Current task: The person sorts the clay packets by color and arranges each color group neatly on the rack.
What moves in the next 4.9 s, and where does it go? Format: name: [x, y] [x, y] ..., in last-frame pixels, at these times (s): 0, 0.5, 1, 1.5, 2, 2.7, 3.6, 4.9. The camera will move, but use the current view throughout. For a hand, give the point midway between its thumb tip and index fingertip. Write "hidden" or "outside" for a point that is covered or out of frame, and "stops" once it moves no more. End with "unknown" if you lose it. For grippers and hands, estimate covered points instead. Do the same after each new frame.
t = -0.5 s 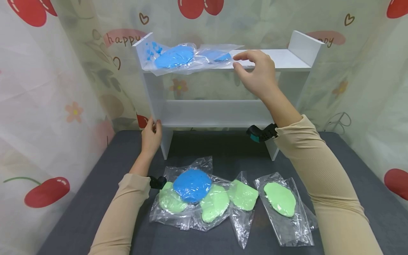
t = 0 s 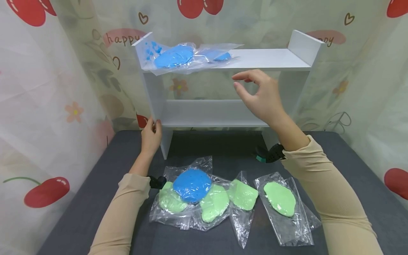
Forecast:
right hand: [234, 83] [225, 110] [217, 136] [209, 153] [202, 163] [199, 166] [197, 169] [197, 172]

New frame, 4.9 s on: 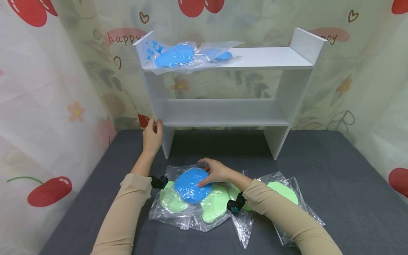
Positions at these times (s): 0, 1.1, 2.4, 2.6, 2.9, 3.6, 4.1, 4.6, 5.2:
large round blue clay packet: [193, 185] [195, 185] [208, 177] [210, 176] [215, 171] [221, 163] [221, 162] [223, 158] [226, 154]
right hand: [199, 172] [200, 175] [210, 165] [214, 166] [218, 159] [226, 151] [228, 149] [230, 144] [235, 142]

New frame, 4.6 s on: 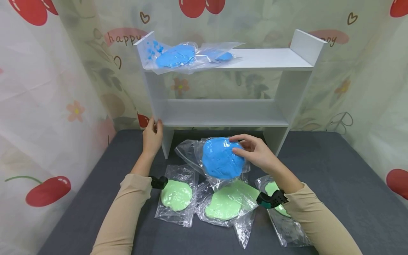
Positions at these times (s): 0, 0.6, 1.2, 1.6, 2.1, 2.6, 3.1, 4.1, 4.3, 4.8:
large round blue clay packet: [223, 159] [226, 154] [234, 144] [243, 134] [254, 125] [268, 109] [276, 98] [296, 63] [297, 57] [295, 47]
right hand: [230, 145] [235, 142] [245, 133] [257, 123] [270, 115] [286, 100] [298, 89] [323, 58] [323, 54] [321, 44]

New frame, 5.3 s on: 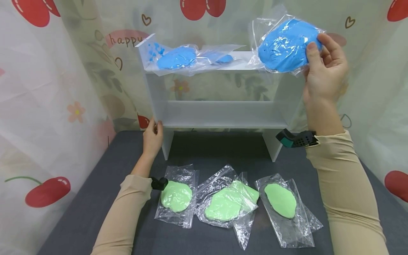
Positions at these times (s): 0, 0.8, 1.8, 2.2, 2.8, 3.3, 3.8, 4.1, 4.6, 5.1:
large round blue clay packet: [289, 46] [281, 53] [275, 55] stops
right hand: [310, 42] [294, 47] [285, 57] [284, 58] [285, 60] [292, 66] [289, 83] [285, 95] [270, 125] [263, 152]

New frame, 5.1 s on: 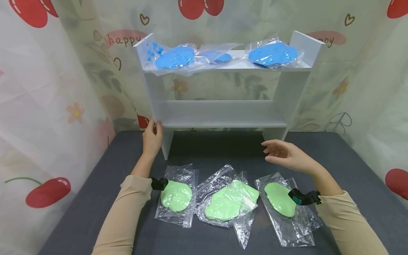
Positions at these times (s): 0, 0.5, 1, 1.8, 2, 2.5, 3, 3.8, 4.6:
oval green clay packet: [280, 200] [280, 200] [280, 200] [280, 200] [280, 199] [280, 198] [279, 197] [281, 183] [279, 173]
right hand: [262, 151] [264, 164] [267, 174] [268, 184] [268, 183] [267, 182] [267, 179] [271, 168] [273, 158]

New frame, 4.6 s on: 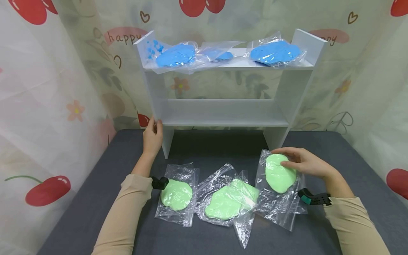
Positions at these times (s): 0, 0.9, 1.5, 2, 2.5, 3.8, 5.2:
oval green clay packet: [280, 173] [268, 169] [261, 164] [256, 160] [250, 156] [240, 147] [225, 129]
right hand: [274, 157] [265, 154] [261, 148] [259, 145] [257, 144] [250, 139] [238, 123]

